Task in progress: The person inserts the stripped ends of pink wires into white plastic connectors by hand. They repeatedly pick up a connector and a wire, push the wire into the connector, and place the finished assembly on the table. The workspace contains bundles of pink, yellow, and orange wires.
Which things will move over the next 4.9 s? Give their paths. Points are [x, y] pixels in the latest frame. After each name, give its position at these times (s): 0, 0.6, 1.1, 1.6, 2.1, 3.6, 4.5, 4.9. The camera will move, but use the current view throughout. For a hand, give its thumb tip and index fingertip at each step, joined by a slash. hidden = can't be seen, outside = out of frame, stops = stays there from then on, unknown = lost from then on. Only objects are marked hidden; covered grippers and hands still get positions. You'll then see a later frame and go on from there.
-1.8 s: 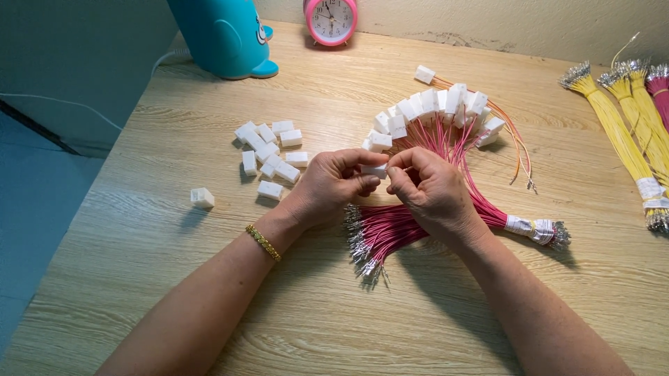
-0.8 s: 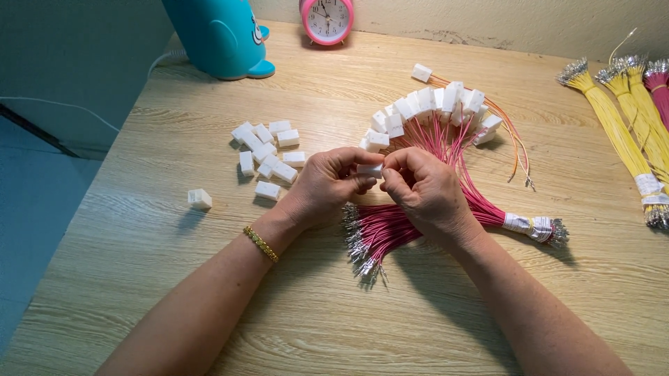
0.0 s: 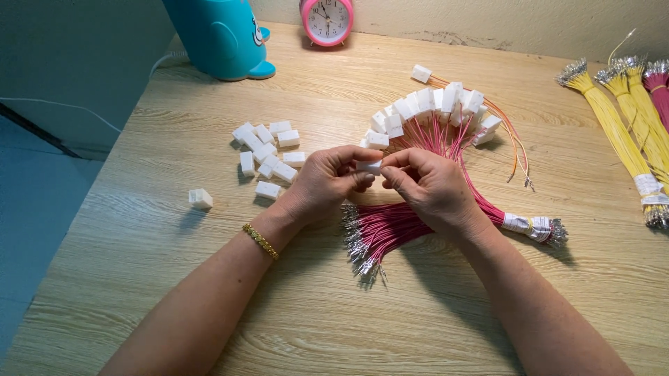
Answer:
white plastic connector: [369, 167] [369, 171] [466, 100] [478, 104] [478, 104] [478, 104] hidden hidden
white plastic connector: [289, 138] [289, 138] [289, 138] [289, 138] [289, 138] [289, 138] [338, 143] [363, 146]
pink wire with metal terminal: [383, 167] [383, 170] [460, 143] hidden hidden hidden hidden hidden
pink wire with metal terminal: hidden hidden hidden [388, 206] [382, 189] [379, 165] [384, 158] [392, 150]
left hand: [376, 176]/[379, 154] [373, 175]/[381, 151] [306, 119]/[315, 96] [317, 133]/[316, 117] [368, 158]/[381, 159] [369, 162]/[372, 161] [303, 136]/[300, 126] [354, 139]/[363, 132]
right hand: [385, 168]/[381, 165] [386, 172]/[384, 170] [468, 115]/[477, 109] [393, 200]/[395, 196] [400, 187]/[407, 189] [387, 167]/[382, 169] [389, 157]/[390, 155] [397, 149]/[396, 147]

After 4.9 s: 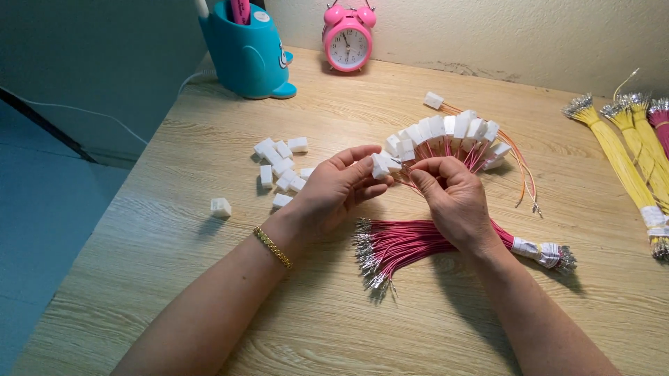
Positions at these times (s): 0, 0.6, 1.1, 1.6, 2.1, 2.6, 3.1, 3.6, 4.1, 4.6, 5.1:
white plastic connector: [379, 165] [371, 162] [377, 168] [387, 177] [389, 180] [391, 181] [392, 183] [391, 179] [394, 176] [444, 172] [500, 168]
pink wire with metal terminal: [407, 170] [401, 174] [403, 178] [402, 182] [403, 185] [405, 186] [404, 186] [403, 184] [406, 181] [439, 190] [476, 201]
left hand: [372, 158]/[379, 152] [362, 158]/[370, 148] [371, 169]/[380, 154] [382, 179]/[391, 164] [384, 180]/[394, 170] [387, 179]/[396, 170] [388, 180]/[397, 172] [387, 176]/[395, 168] [391, 174]/[398, 163] [328, 164]/[326, 150] [336, 173]/[331, 166]
right hand: [411, 170]/[411, 167] [404, 173]/[407, 175] [407, 176]/[411, 179] [404, 183]/[408, 187] [403, 184]/[405, 185] [404, 184]/[408, 190] [403, 185]/[407, 189] [403, 185]/[403, 186] [400, 181]/[399, 183] [450, 157]/[455, 156] [390, 221]/[390, 218]

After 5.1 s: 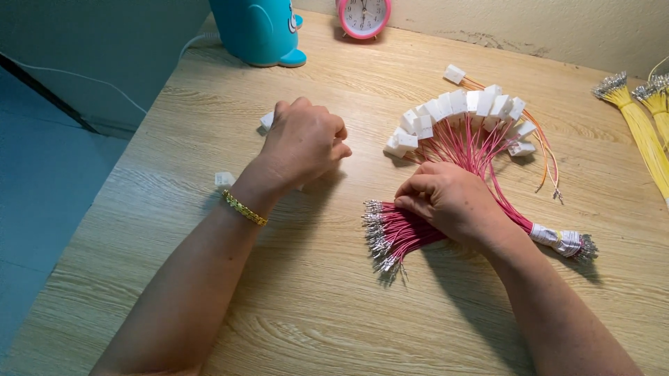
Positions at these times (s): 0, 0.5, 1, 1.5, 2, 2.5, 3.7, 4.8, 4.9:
white plastic connector: hidden hidden hidden [389, 142] [392, 147] [389, 148] [398, 148] [403, 158] [403, 157]
pink wire with metal terminal: [395, 203] [395, 199] [407, 166] [422, 147] [425, 149] [423, 149] [421, 155] [419, 165] [418, 164]
left hand: [346, 148]/[341, 140] [382, 148]/[397, 154] [395, 159]/[398, 158] [384, 147]/[396, 120] [398, 159]/[400, 132] [399, 158]/[398, 129] [393, 150]/[401, 135] [395, 160]/[406, 146] [395, 159]/[405, 146]
right hand: [400, 201]/[400, 198] [402, 198]/[405, 195] [416, 172]/[413, 172] [430, 147]/[431, 146] [431, 148]/[433, 146] [429, 149]/[431, 147] [427, 158]/[430, 154] [422, 168]/[426, 168] [422, 166]/[428, 167]

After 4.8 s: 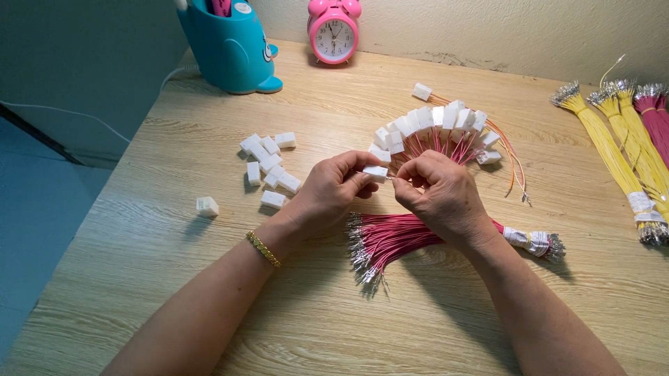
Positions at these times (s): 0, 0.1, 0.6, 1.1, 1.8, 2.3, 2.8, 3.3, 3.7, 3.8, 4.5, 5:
white plastic connector: [375, 173] [376, 173] [375, 172] [377, 176] [378, 177] [378, 176] [376, 172] [382, 176] [486, 133] hidden hidden hidden
pink wire with metal terminal: [393, 179] [392, 178] [391, 172] [392, 176] [391, 176] [392, 177] [391, 173] [394, 176] [464, 164] hidden hidden hidden
pink wire with metal terminal: hidden hidden hidden hidden hidden hidden hidden hidden hidden hidden [369, 208] [378, 192]
left hand: [371, 175]/[380, 162] [371, 175]/[380, 161] [369, 172]/[380, 162] [374, 175]/[385, 166] [372, 174]/[385, 167] [374, 173]/[385, 166] [373, 171]/[382, 161] [377, 175]/[385, 165] [301, 139]/[296, 113] [302, 144]/[289, 130] [356, 163]/[372, 160] [367, 181]/[372, 183]
right hand: [396, 181]/[400, 181] [396, 180]/[401, 180] [395, 172]/[392, 171] [394, 179]/[392, 177] [393, 179]/[391, 179] [391, 178]/[390, 179] [391, 175]/[389, 175] [394, 177]/[392, 175] [473, 134]/[483, 119] [432, 149]/[430, 150] [382, 207]/[386, 207] [387, 193]/[384, 192]

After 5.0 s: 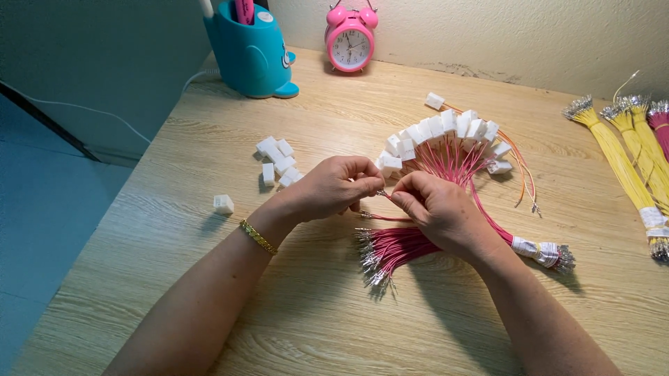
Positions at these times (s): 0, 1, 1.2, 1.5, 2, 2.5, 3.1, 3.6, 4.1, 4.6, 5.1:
pink wire with metal terminal: [388, 195] [385, 212] [380, 206] [379, 207] [385, 208] [378, 207] [390, 193] [390, 189] [398, 178] [403, 174] [399, 180]
left hand: [378, 184]/[382, 186] [366, 225]/[360, 227] [363, 230]/[360, 229] [368, 187]/[365, 188] [372, 203]/[367, 198] [369, 204]/[363, 197] [377, 187]/[377, 182] [378, 180]/[381, 186] [373, 174]/[384, 158] [373, 179]/[382, 152] [369, 157]/[378, 150]
right hand: [397, 197]/[394, 196] [394, 205]/[392, 205] [389, 209]/[393, 207] [389, 211]/[393, 207] [391, 226]/[396, 208] [387, 207]/[391, 203] [398, 197]/[405, 199] [395, 192]/[393, 189] [405, 182]/[402, 183] [406, 175]/[404, 177] [402, 184]/[403, 186]

